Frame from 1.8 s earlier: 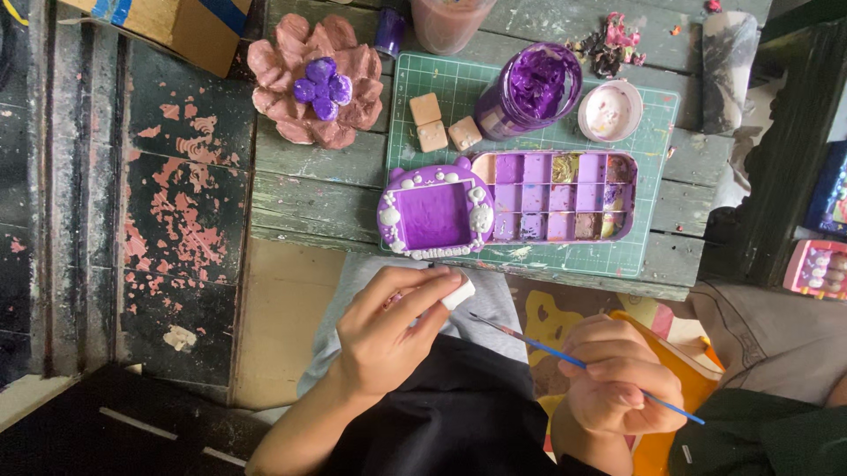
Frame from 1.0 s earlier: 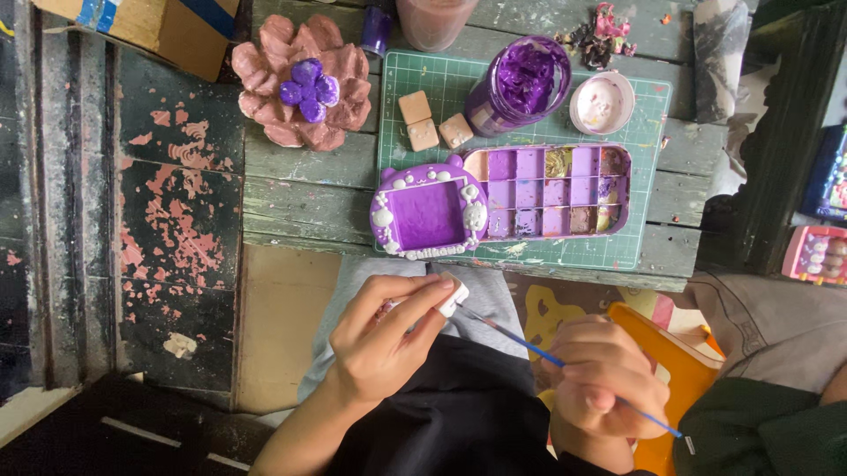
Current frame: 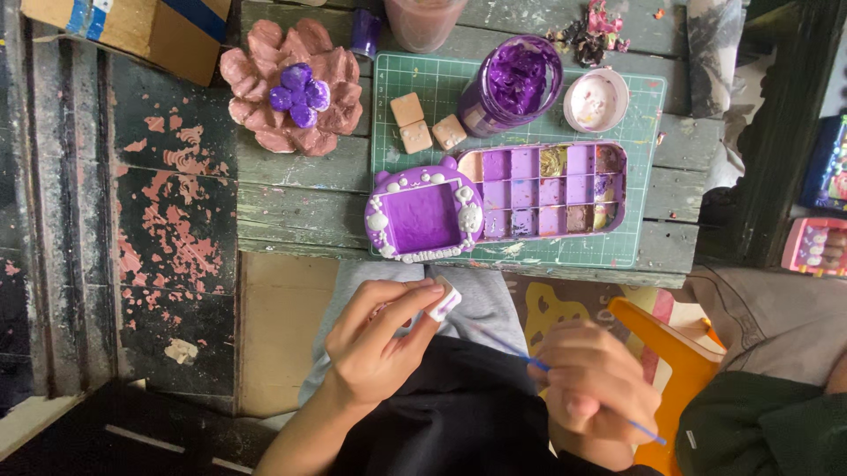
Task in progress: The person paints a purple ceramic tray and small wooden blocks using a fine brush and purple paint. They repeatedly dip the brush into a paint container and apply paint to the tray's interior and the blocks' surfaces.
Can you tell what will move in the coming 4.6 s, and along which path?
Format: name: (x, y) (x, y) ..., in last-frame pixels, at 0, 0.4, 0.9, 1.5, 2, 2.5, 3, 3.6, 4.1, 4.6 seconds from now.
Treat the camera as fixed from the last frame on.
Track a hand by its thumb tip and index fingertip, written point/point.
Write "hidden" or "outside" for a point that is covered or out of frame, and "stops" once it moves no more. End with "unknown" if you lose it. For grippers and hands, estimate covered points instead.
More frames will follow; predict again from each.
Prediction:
small square block with purple-painted edges: (443, 301) (442, 300) (439, 299) (433, 298) (436, 292) (440, 284) (437, 291) stops
fine blue paintbrush: (559, 374) (570, 371) (566, 363) (565, 204) (551, 199) (564, 358) (549, 365) (563, 352) (559, 358) (548, 367)
left hand: (443, 298)/(435, 283) (439, 298)/(430, 283) (437, 295)/(427, 281) (428, 299)/(422, 282) (433, 291)/(426, 275) (444, 284)/(431, 264) (438, 289)/(428, 269) (438, 293)/(430, 276) stops
right hand: (582, 405)/(561, 366) (594, 405)/(566, 365) (593, 390)/(568, 359) (580, 196)/(572, 204) (558, 187)/(556, 192) (603, 385)/(570, 356) (584, 386)/(557, 358) (584, 378)/(563, 353) (578, 378)/(557, 351) (568, 385)/(539, 359)

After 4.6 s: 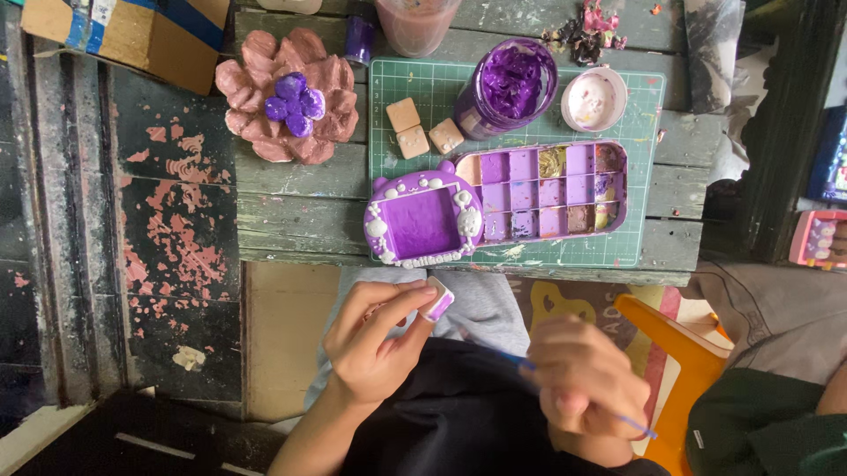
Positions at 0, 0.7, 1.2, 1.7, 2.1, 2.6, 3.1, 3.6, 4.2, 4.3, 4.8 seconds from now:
small square block with purple-painted edges: (437, 301) (437, 303) (436, 303) (438, 303) (439, 302) (438, 306) (439, 308) (432, 307) (437, 321) stops
fine blue paintbrush: (551, 372) (570, 353) (574, 357) (564, 361) (575, 375) (579, 368) (576, 358) (603, 235) (556, 198) stops
left hand: (438, 299)/(427, 284) (440, 299)/(429, 285) (436, 300)/(425, 284) (436, 301)/(427, 283) (437, 302)/(426, 283) (444, 304)/(429, 288) (448, 306)/(430, 288) (440, 310)/(426, 289) (444, 325)/(436, 303) (447, 326)/(436, 304) (451, 329)/(423, 289)
right hand: (571, 390)/(542, 363) (600, 395)/(570, 351) (596, 395)/(568, 361) (585, 386)/(565, 354) (588, 398)/(555, 364) (596, 400)/(570, 365) (600, 384)/(577, 354) (661, 236)/(638, 234) (562, 180)/(559, 187) (567, 179)/(561, 188) (569, 180)/(564, 187)

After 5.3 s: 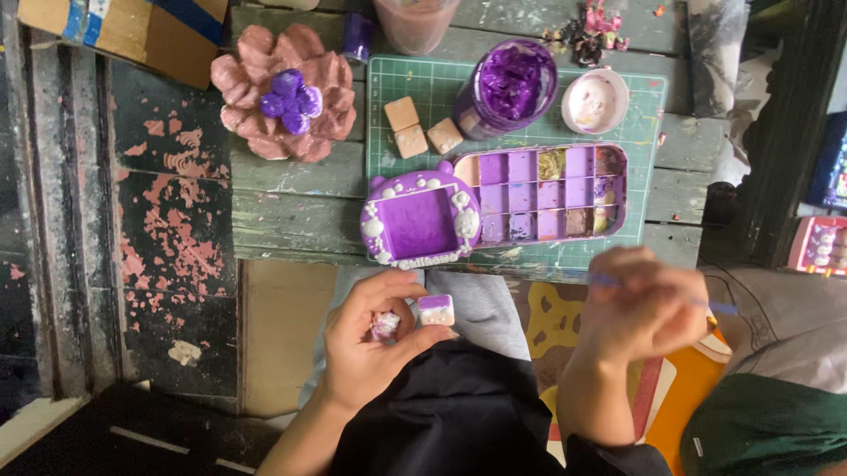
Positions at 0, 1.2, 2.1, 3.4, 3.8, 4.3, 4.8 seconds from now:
fine blue paintbrush: (633, 288) (564, 377) (566, 377) (556, 384) (548, 392) (553, 390) (546, 393)
right hand: (681, 294)/(645, 282) (589, 412)/(569, 368) (592, 416)/(575, 372) (574, 421)/(554, 382) (566, 425)/(550, 382) (570, 429)/(549, 382) (569, 440)/(549, 384)

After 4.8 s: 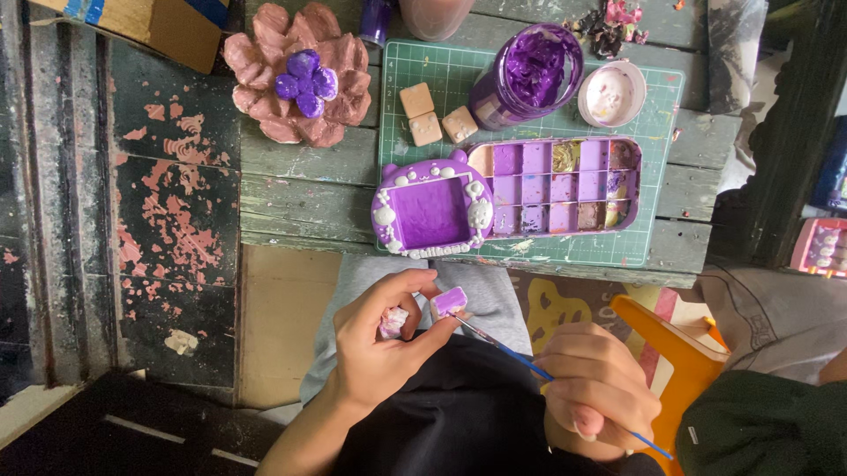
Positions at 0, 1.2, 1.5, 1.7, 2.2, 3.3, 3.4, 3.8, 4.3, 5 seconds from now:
small square block with purple-painted edges: (449, 304) (446, 303) (446, 304) (445, 305) (441, 307) (439, 323) stops
fine blue paintbrush: (561, 385) (568, 386) (565, 387) (560, 397) (573, 392) (574, 378) (572, 392) (568, 404) (578, 407) (578, 372)
left hand: (453, 316)/(429, 273) (455, 315)/(426, 271) (454, 315)/(426, 271) (456, 321)/(427, 273) (451, 323)/(429, 277) (446, 347)/(435, 284) (445, 346)/(434, 284) stops
right hand: (586, 431)/(562, 376) (580, 423)/(564, 377) (575, 433)/(556, 377) (571, 435)/(553, 379) (590, 435)/(564, 381) (607, 421)/(576, 374) (594, 428)/(571, 388) (599, 458)/(567, 396) (604, 448)/(570, 397) (622, 401)/(587, 361)

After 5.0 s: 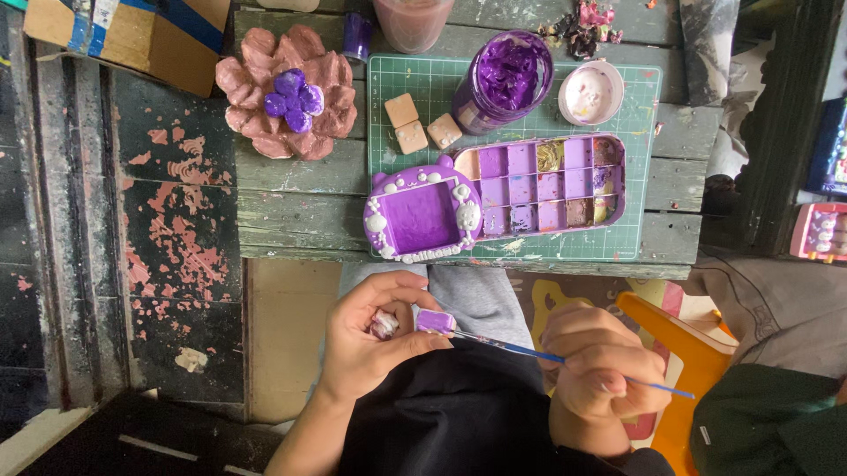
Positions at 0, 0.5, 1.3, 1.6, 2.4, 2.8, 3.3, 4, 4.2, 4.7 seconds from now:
small square block with purple-painted edges: (435, 324) (435, 326) (436, 321) (436, 316) (436, 309) (439, 310) (433, 305) (434, 298) (435, 295) (442, 288)
fine blue paintbrush: (572, 362) (576, 354) (577, 349) (574, 351) (564, 359) (559, 356) (622, 292) (555, 180) (552, 181) (604, 230)
left hand: (440, 340)/(423, 285) (437, 342)/(421, 286) (437, 332)/(418, 284) (437, 324)/(417, 279) (422, 315)/(410, 284) (428, 315)/(417, 290) (422, 310)/(409, 290) (425, 303)/(404, 276) (433, 303)/(404, 267) (446, 303)/(403, 247)
right hand: (614, 388)/(581, 352) (620, 374)/(584, 347) (609, 377)/(583, 343) (598, 372)/(572, 339) (582, 383)/(558, 347) (571, 370)/(551, 344) (646, 265)/(625, 258) (563, 162)/(556, 172) (558, 162)/(553, 172) (633, 217)/(613, 211)

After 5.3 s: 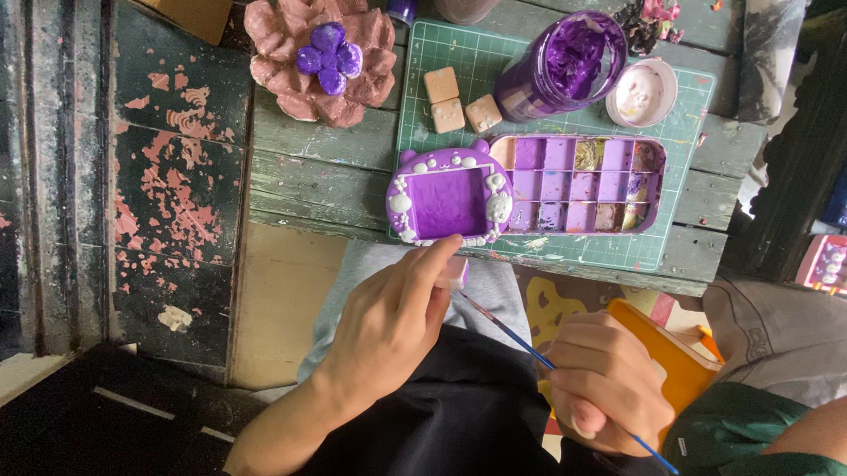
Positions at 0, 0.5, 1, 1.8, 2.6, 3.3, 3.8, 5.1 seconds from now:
small square block with purple-painted edges: (454, 272) (455, 273) (460, 280) (462, 296) stops
fine blue paintbrush: (569, 379) (569, 364) (570, 372) (600, 355) (610, 342) (599, 377) (608, 349) (608, 360)
left hand: (444, 282)/(449, 234) (446, 282)/(452, 234) (448, 286)/(451, 251) (446, 297)/(440, 308) (447, 308)/(442, 319) (440, 303)/(439, 316) stops
right hand: (573, 408)/(557, 365) (564, 387)/(564, 353) (576, 398)/(560, 359) (653, 373)/(606, 345) (662, 371)/(620, 342) (642, 410)/(607, 366) (652, 385)/(623, 351) (647, 396)/(610, 351)

